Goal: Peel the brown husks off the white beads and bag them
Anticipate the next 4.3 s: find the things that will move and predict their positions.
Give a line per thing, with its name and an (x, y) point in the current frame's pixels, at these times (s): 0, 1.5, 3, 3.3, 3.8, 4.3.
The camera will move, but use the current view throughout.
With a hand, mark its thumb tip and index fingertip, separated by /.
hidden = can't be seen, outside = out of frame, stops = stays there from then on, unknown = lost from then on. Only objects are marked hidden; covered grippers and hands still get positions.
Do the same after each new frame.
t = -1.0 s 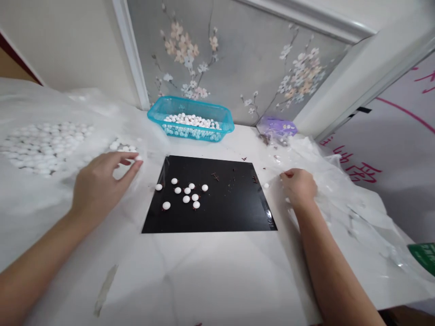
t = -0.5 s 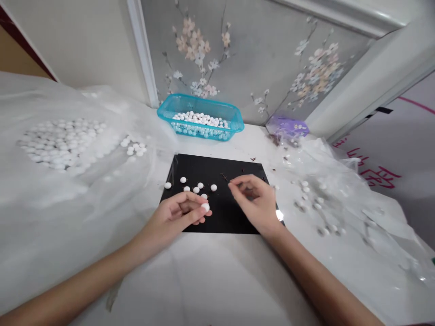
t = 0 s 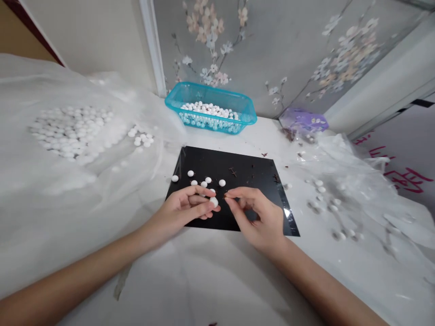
white bead: (214, 202) (214, 200) (181, 181) stops
left hand: (215, 204)/(214, 199) (215, 204)/(212, 206) (130, 150)/(134, 146) (140, 154)/(143, 148) (131, 145)/(133, 148) (209, 197)/(201, 195)
right hand: (233, 201)/(229, 196) (219, 214)/(213, 210) (286, 172)/(282, 170) (288, 170)/(285, 166) (274, 169)/(270, 165) (234, 193)/(234, 189)

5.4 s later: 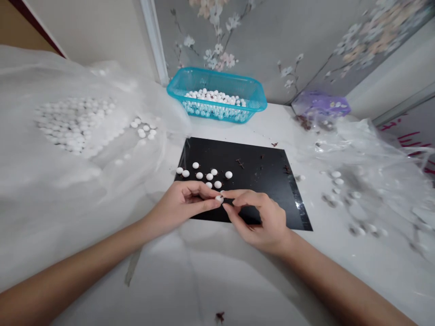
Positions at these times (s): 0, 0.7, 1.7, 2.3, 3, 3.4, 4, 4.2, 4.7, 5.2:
right hand: (232, 208)/(232, 209) (229, 210)/(229, 216) (228, 205)/(221, 206) (226, 199)/(222, 198) (300, 154)/(298, 159) (277, 152)/(270, 148) (241, 184)/(235, 184) (232, 199)/(227, 199) stops

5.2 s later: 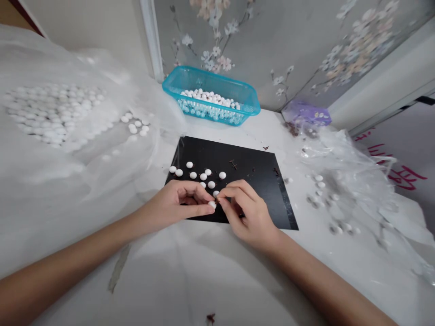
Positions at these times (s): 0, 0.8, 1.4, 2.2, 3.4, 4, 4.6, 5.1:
left hand: (215, 210)/(212, 207) (215, 209)/(209, 206) (214, 210)/(212, 207) (217, 211)/(212, 209) (214, 211)/(212, 210) (212, 209)/(210, 210) (193, 189)/(195, 172) (197, 202)/(202, 172)
right hand: (224, 200)/(219, 202) (238, 186)/(236, 188) (225, 201)/(221, 203) (224, 204)/(221, 205) (217, 213)/(212, 208) (215, 212)/(209, 208) (222, 191)/(223, 175) (212, 207)/(212, 181)

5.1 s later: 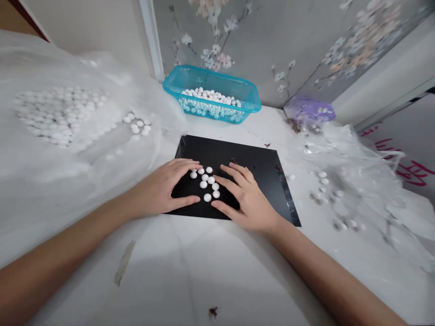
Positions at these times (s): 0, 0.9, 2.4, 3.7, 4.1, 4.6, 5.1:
bunch of white beads: (207, 182) (209, 185) (199, 131) (209, 169) (206, 167) (195, 67) hidden
left hand: (199, 199)/(202, 170) (211, 214)/(212, 167) (215, 132)/(211, 137) (217, 150)/(217, 158) (212, 149)/(216, 157) (198, 43)/(204, 52) (175, 31)/(182, 51)
right hand: (213, 204)/(214, 178) (212, 208)/(220, 162) (232, 178)/(231, 163) (215, 204)/(204, 175) (218, 205)/(203, 179) (220, 204)/(203, 189) (222, 195)/(208, 180)

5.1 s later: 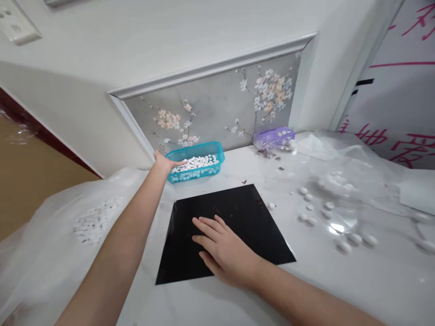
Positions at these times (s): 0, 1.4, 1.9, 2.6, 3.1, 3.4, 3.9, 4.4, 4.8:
white bead: hidden (138, 205) (212, 249) stops
left hand: (158, 149)/(167, 151) (145, 204)/(143, 201) (214, 251)/(215, 248) (213, 251)/(210, 251) (214, 252)/(212, 251) (214, 253)/(211, 252) stops
right hand: (203, 252)/(193, 241) (221, 232)/(219, 238) (214, 231)/(214, 235) (214, 241)/(215, 248) (214, 242)/(215, 249) (214, 243)/(216, 249) (215, 245)/(215, 251) (217, 249)/(214, 254) (221, 252)/(216, 255)

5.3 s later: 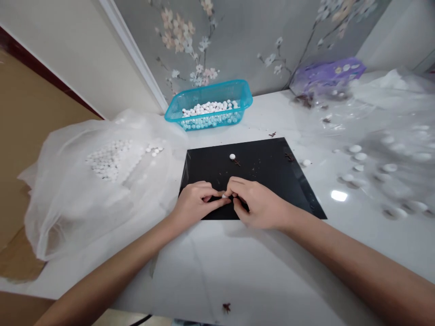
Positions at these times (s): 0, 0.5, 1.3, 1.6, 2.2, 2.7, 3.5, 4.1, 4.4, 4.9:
white bead: (225, 196) (225, 195) (225, 194) (225, 195) (225, 195) (225, 195) (223, 191) (223, 192) (223, 190) (204, 143)
white bead: hidden hidden hidden hidden hidden hidden (203, 192) (203, 193) (203, 191) (185, 147)
left hand: (229, 200)/(223, 200) (228, 199)/(223, 199) (228, 199)/(224, 199) (229, 199)/(223, 199) (228, 199)/(224, 199) (228, 198)/(223, 198) (225, 193)/(223, 192) (225, 194)/(222, 195) (224, 193)/(222, 193) (207, 145)/(205, 141)
right hand: (239, 203)/(230, 203) (238, 195)/(231, 198) (239, 200)/(231, 204) (238, 194)/(228, 198) (239, 202)/(232, 202) (238, 199)/(231, 199) (227, 195)/(227, 190) (227, 196)/(227, 195) (227, 195)/(227, 193) (226, 185)/(224, 177)

